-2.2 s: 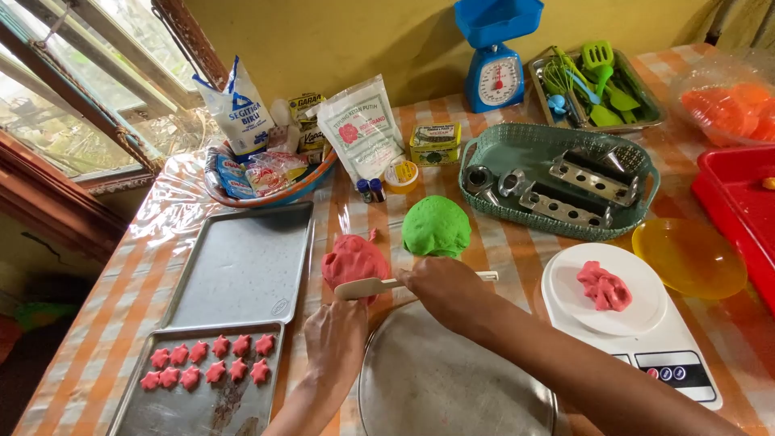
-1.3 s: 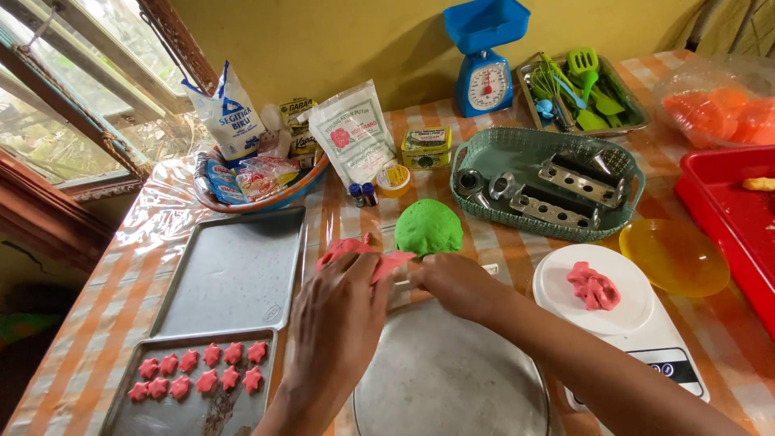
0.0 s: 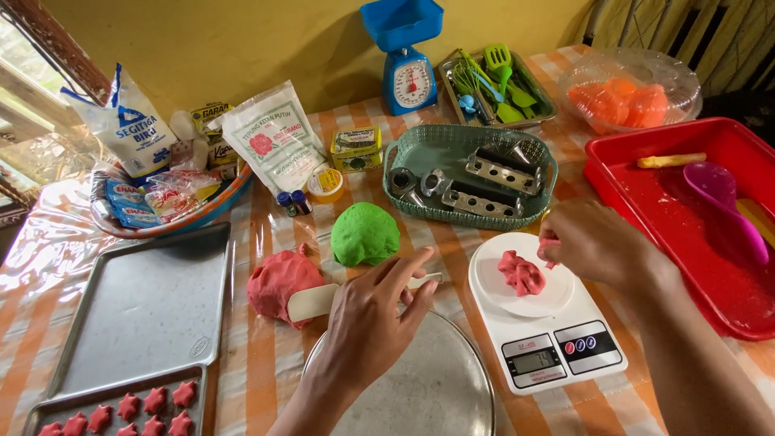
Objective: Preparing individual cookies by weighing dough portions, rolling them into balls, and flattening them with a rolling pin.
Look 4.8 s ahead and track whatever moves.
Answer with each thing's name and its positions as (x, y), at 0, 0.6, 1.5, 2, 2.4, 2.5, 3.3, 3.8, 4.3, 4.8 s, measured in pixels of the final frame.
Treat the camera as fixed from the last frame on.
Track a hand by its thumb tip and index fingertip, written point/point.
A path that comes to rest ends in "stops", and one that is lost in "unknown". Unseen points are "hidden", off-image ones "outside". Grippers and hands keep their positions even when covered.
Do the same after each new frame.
white spatula: (339, 297) (339, 297) (339, 297) (355, 296) (345, 273) (354, 261) (339, 308) (335, 306) (355, 300) (382, 292)
tiny pink dough piece: hidden hidden hidden hidden hidden hidden hidden hidden (382, 283) (526, 255)
left hand: (432, 285)/(432, 251) (406, 272)/(407, 246) (401, 269)/(401, 248) (304, 308)/(280, 311) (313, 318)/(283, 307) (314, 313)/(284, 302) (288, 328)/(286, 325) (290, 347)/(294, 339) (386, 286)/(385, 307) (411, 276)/(409, 263)
right hand: (543, 254)/(548, 258) (538, 231)/(539, 214) (533, 237)/(541, 216) (427, 287)/(426, 277) (425, 282)/(415, 291) (432, 281)/(416, 286) (396, 314)/(394, 326) (377, 297)/(368, 305) (390, 298)/(370, 257) (533, 255)/(527, 263)

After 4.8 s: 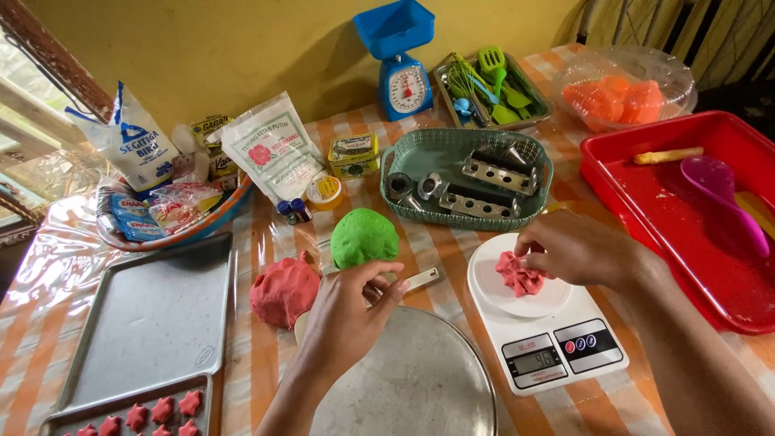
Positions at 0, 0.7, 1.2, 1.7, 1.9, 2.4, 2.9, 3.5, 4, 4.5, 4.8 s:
white spatula: (409, 285) (409, 285) (409, 285) (409, 285) (375, 300) (380, 292) (411, 266) (377, 264) stops
pink dough portion: (518, 274) (518, 274) (518, 274) (510, 274) (510, 273) (511, 276) (514, 274) (383, 274) (345, 307) (376, 278) (374, 273)
left hand: (405, 283)/(405, 269) (372, 263)/(340, 301) (371, 263)/(338, 300) (372, 265)/(340, 303) (366, 322)/(361, 301) (370, 305)/(357, 301) (402, 272)/(392, 266) (383, 257)/(408, 253) (345, 258)/(366, 289) (373, 295)/(343, 234) (352, 263)/(381, 243)
right hand: (529, 258)/(523, 267) (529, 240)/(529, 229) (525, 253)/(530, 231) (519, 278)/(512, 262) (515, 288)/(510, 259) (519, 287)/(511, 268) (520, 282)/(517, 273) (396, 315)/(375, 281) (353, 271)/(340, 244) (377, 261)/(357, 253) (374, 286)/(375, 298)

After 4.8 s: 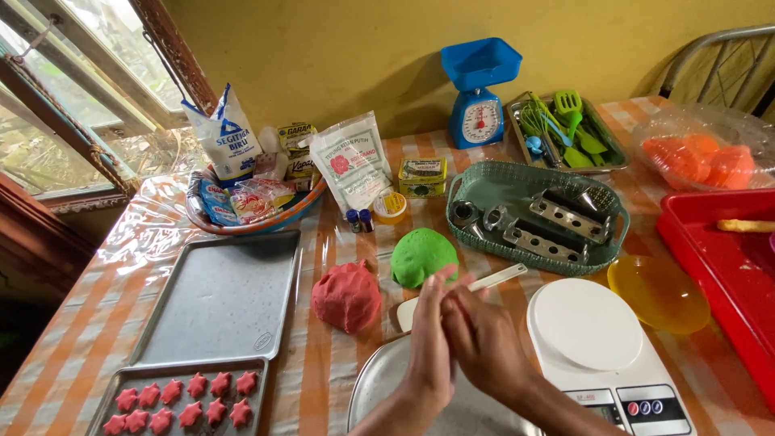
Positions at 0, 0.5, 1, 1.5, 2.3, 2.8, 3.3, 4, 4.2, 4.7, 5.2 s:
pink dough portion: (451, 293) (427, 305) (408, 291) (413, 281) (394, 264) (458, 347) (468, 353) (422, 358) (473, 356) (459, 363) (447, 359)
left hand: (434, 279)/(457, 265) (411, 261)/(444, 276) (385, 257)/(411, 266) (364, 250)/(405, 250) (322, 254)/(383, 228) (438, 296)/(479, 279) (477, 352)/(459, 269) (429, 313)/(420, 262) (425, 316)/(407, 257) (453, 361)/(435, 275) (431, 318)/(440, 272)
right hand: (449, 305)/(446, 317) (434, 310)/(421, 291) (548, 244)/(543, 243) (596, 271)/(596, 278) (395, 412)/(382, 345) (478, 344)/(458, 274) (461, 414)/(428, 315) outside/(437, 301) (490, 381)/(456, 273) (423, 393)/(416, 301) (480, 355)/(444, 268)

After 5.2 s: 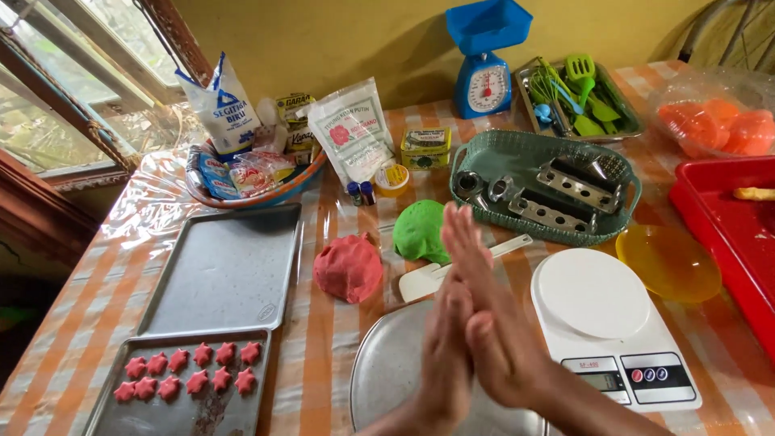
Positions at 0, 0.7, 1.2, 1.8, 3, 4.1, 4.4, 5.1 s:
pink dough portion: (448, 322) (433, 320) (415, 317) (474, 336) (427, 342) (479, 358) (441, 365) (448, 396)
left hand: (431, 285)/(441, 240) (409, 272)/(434, 228) (382, 266)/(404, 222) (457, 361)/(438, 298) (407, 291)/(439, 243) (452, 330)/(490, 282) (402, 309)/(433, 245) (442, 321)/(450, 256)
right hand: (480, 317)/(444, 232) (451, 368)/(440, 266) (434, 388)/(423, 271) (495, 352)/(454, 248) (419, 421)/(393, 373) (494, 360)/(432, 252) (470, 384)/(426, 270) (467, 407)/(421, 287)

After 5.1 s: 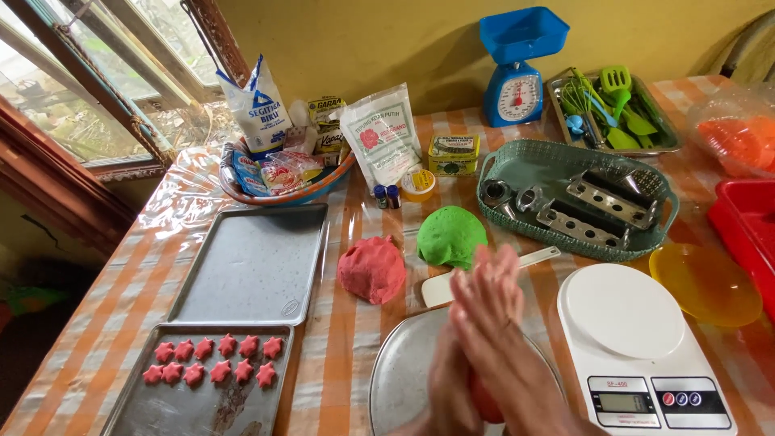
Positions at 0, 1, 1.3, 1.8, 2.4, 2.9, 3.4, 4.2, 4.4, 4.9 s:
pink dough portion: (484, 395) (487, 371) (494, 411) (471, 397) (500, 365) (516, 378) (506, 367) (487, 355) (511, 353) (492, 366)
left hand: (479, 322)/(487, 259) (446, 332)/(467, 250) (489, 311)/(511, 265) (447, 325)/(456, 245) (476, 354)/(466, 255) (487, 335)/(509, 269) (488, 330)/(487, 265) (453, 304)/(487, 246) (492, 323)/(536, 259) (471, 309)/(506, 255)
right hand: (508, 406)/(459, 287) (590, 371)/(524, 233) (497, 430)/(465, 322) (476, 408)/(447, 321) (532, 373)/(479, 250) (541, 379)/(486, 252) (531, 378)/(503, 245) (522, 410)/(477, 277) (542, 366)/(497, 241) outside/(461, 306)

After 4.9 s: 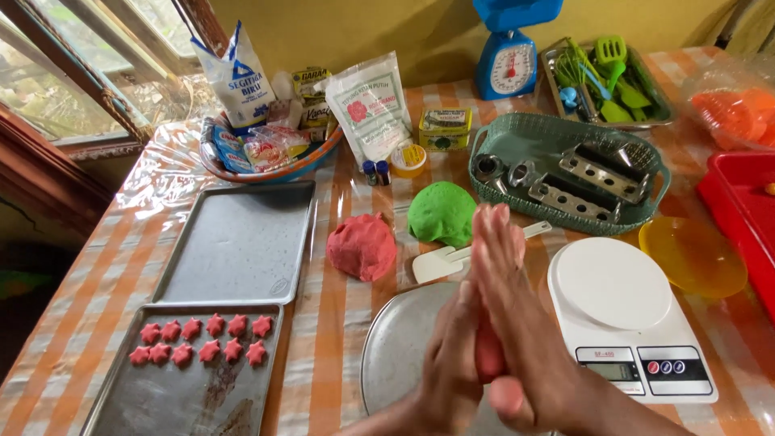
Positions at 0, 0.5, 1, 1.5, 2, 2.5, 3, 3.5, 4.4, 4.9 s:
pink dough portion: (488, 346) (468, 350) (460, 349) (455, 326) (458, 316) (460, 332) (462, 355) (460, 367) (464, 368) (458, 306)
left hand: (467, 289)/(502, 233) (429, 296)/(450, 228) (438, 285)/(463, 234) (431, 265)/(451, 220) (429, 266)/(453, 243) (462, 274)/(504, 248) (444, 278)/(494, 233) (424, 295)/(469, 232) (425, 316)/(457, 221) (442, 264)/(476, 242)
right hand: (491, 423)/(455, 286) (482, 392)/(454, 274) (479, 402)/(443, 278) (478, 374)/(448, 253) (487, 360)/(458, 246) (476, 389)/(434, 272) (498, 424)/(441, 287) (450, 363)/(438, 305) (467, 381)/(446, 285) (623, 314)/(547, 188)

